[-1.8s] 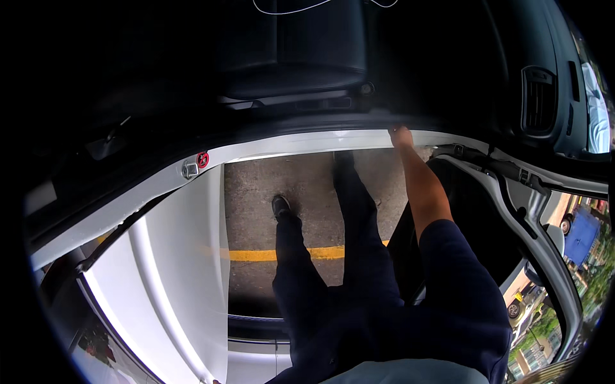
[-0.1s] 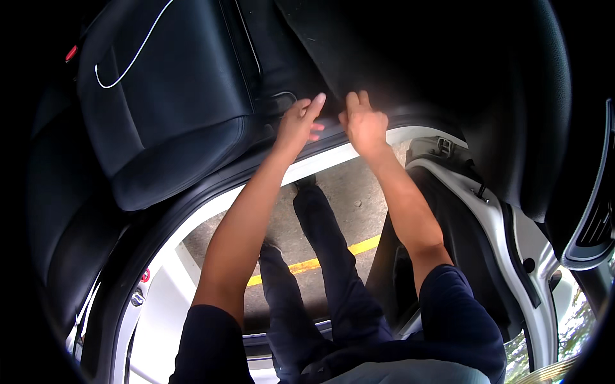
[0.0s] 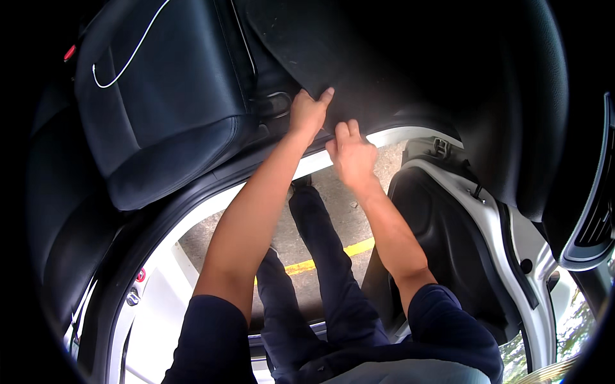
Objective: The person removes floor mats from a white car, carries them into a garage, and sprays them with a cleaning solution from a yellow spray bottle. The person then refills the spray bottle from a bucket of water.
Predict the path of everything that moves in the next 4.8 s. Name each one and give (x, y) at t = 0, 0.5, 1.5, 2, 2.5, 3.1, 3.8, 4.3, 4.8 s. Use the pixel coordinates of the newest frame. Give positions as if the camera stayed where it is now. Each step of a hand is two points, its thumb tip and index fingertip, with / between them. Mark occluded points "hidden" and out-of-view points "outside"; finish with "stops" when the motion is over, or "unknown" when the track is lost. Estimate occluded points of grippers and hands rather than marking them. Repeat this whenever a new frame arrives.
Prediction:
black car floor mat: (332, 53) (320, 119) (275, 347) (264, 359) (258, 361) (220, 376) (168, 370) (142, 353) (131, 338)
white rear car door: (159, 317) (159, 317) (159, 317) (159, 317) (154, 335) (109, 330) (122, 360) outside outside
left hand: (328, 92)/(318, 96) (288, 178)/(285, 175) (260, 353)/(262, 350) (269, 360)/(269, 358) (262, 365)/(260, 362) (214, 378)/(216, 375) (162, 369)/(164, 367) (142, 354)/(143, 354) (126, 338)/(127, 338)
right hand: (336, 142)/(341, 135) (333, 175)/(338, 166) (292, 347)/(290, 341) (267, 371)/(265, 365) outside outside outside outside outside

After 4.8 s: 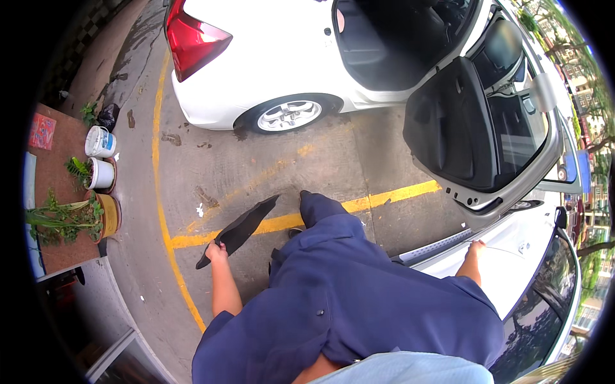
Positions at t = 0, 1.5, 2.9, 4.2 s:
black car floor mat: (240, 228) (80, 132) (116, 29) hidden
left hand: (211, 237)/(213, 238) (78, 126)/(79, 130) (71, 80)/(71, 81) unknown
right hand: (476, 242)/(478, 240) (98, 91)/(101, 94) (123, 17)/(122, 18) unknown

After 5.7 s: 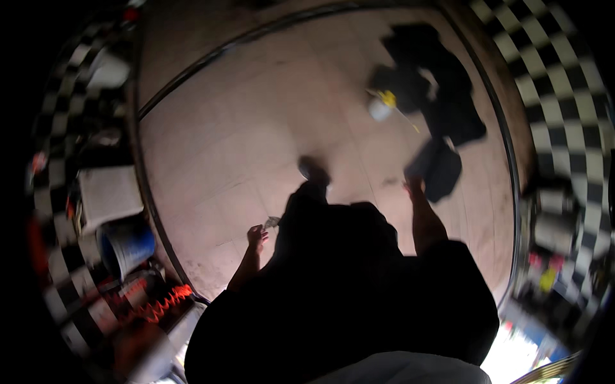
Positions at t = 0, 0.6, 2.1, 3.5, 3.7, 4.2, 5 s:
pump sprayer with yellow top and metal wand: hidden hidden hidden (102, 129) (97, 123) (83, 96) (86, 89)
small yellow nozzle cap: hidden hidden hidden hidden hidden (85, 113) (95, 63)
left hand: (262, 224)/(262, 224) (203, 136)/(205, 139) (114, 114)/(115, 113) (112, 54)/(113, 52) (110, 54)/(111, 52) (88, 88)/(90, 90) (79, 89)/(77, 91)
right hand: (409, 173)/(405, 173) (343, 78)/(344, 79) (125, 54)/(125, 54) (102, 125)/(103, 125) (98, 119)/(98, 120) (83, 94)/(83, 96) (94, 89)/(95, 91)

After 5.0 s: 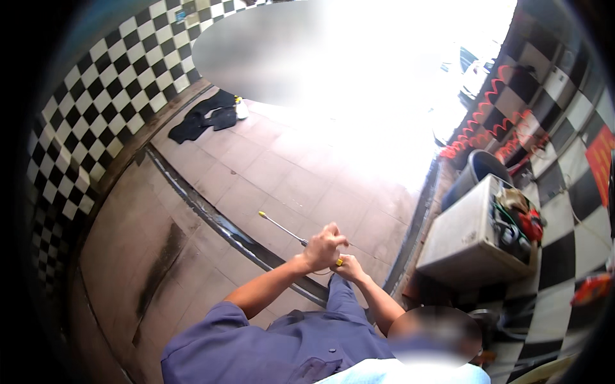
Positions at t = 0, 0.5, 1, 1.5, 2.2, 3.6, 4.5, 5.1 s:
pump sprayer with yellow top and metal wand: (336, 263) (316, 156) (284, 97) (286, 75) (274, 57) (273, 45) (282, 61) (274, 66)
small yellow nozzle cap: (261, 214) (255, 139) (239, 85) (251, 66) (247, 54) (253, 44) (257, 62) (259, 71)
left hand: (337, 245)/(344, 241) (312, 148)/(315, 143) (281, 81)/(286, 75) (283, 66)/(286, 63) (272, 49)/(274, 46) (270, 40)/(270, 38) (253, 73)/(253, 76) (259, 68)/(259, 69)
right hand: (331, 266)/(333, 264) (315, 171)/(318, 169) (286, 110)/(290, 111) (287, 82)/(289, 83) (277, 65)/(279, 66) (273, 49)/(276, 50) (280, 61)/(282, 62) (274, 65)/(276, 67)

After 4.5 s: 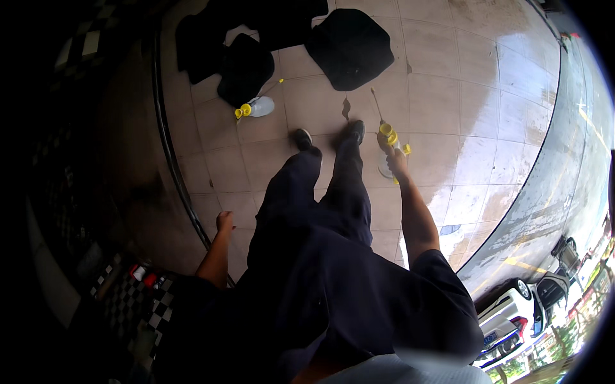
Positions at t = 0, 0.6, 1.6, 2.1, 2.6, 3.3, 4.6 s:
pump sprayer with yellow top and metal wand: (392, 152) (379, 117) (372, 145) (377, 151) (381, 155) stops
small yellow nozzle cap: (313, 107) (348, 73) (346, 83) (352, 87) (357, 86) (362, 85) (363, 78)
left hand: (231, 210)/(231, 211) (293, 143)/(294, 144) (343, 83)/(349, 86) (349, 84)/(354, 86) (357, 83)/(361, 82) (359, 79)/(363, 80) (359, 75)/(365, 79)
right hand: (387, 146)/(387, 156) (379, 118)/(379, 127) (379, 158)/(380, 167) (383, 166)/(383, 170) (387, 171)/(386, 172) (389, 169)/(386, 170) (388, 175)/(385, 175)

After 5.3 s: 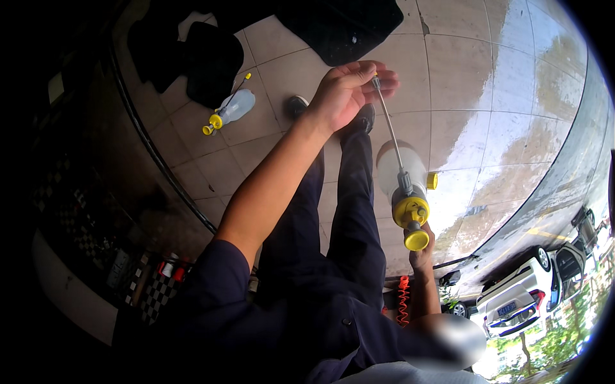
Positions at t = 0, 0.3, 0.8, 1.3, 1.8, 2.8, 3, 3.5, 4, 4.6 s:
pump sprayer with yellow top and metal wand: (408, 199) (407, 198) (409, 203) (408, 198) (399, 159) (384, 100) (385, 91) (387, 74) (389, 112) (402, 124)
small yellow nozzle cap: (375, 74) (367, 75) (353, 78) (334, 74) (338, 91) hidden hidden hidden (274, 58) (243, 27)
left hand: (370, 67)/(384, 68) (370, 56)/(374, 65) (345, 66)/(362, 71) (323, 67)/(342, 68) (337, 84)/(348, 78) (345, 94)/(349, 88) (323, 88)/(327, 83) (300, 81)/(304, 76) (260, 56)/(273, 49) (230, 27)/(239, 21)
right hand: (417, 240)/(413, 219) (417, 239)/(411, 218) (419, 248)/(411, 225) (418, 242)/(412, 221) (406, 185)/(402, 191) (388, 108)/(388, 119) (388, 96)/(387, 109) (391, 80)/(386, 91) (393, 132)/(394, 137) (406, 146)/(406, 146)

